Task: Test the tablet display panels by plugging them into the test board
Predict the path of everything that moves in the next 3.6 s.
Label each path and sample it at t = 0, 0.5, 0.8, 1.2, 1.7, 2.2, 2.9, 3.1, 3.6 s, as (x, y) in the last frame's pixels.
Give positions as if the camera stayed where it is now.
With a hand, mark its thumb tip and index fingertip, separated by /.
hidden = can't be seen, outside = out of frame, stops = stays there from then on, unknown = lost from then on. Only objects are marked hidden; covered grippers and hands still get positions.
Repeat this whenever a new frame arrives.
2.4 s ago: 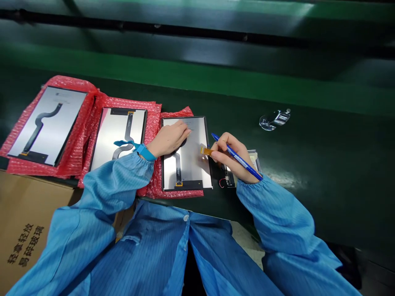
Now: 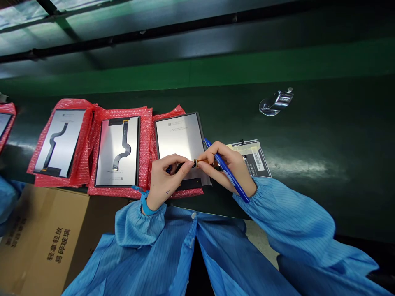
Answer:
blue pen: (226, 170) (228, 170) (226, 171) (255, 165) (205, 189) (232, 197) (247, 198) (245, 201) (271, 213)
tablet display panel with black flex cable: (181, 150) (181, 150) (181, 150) (181, 150) (190, 149) (210, 145) (214, 144) (214, 147) (241, 136)
red bubble wrap bag: (177, 153) (177, 153) (177, 153) (177, 153) (177, 153) (192, 156) (191, 161) (189, 163) (181, 146)
orange test board ribbon cable: (197, 163) (198, 163) (198, 165) (207, 157) (207, 157) (207, 157) hidden hidden hidden
left hand: (192, 160)/(191, 166) (192, 160)/(192, 166) (195, 163)/(194, 169) (152, 159)/(158, 158) (172, 176)/(172, 169) (179, 164)/(179, 155) (174, 165)/(173, 172) (165, 172)/(165, 183) (151, 122)/(155, 122)
right hand: (198, 162)/(211, 164) (198, 163)/(212, 164) (198, 165)/(212, 167) (229, 152)/(223, 150) (196, 186)/(188, 167) (218, 177)/(217, 165) (227, 177)/(227, 163) (226, 178)/(224, 167) (264, 173)/(274, 165)

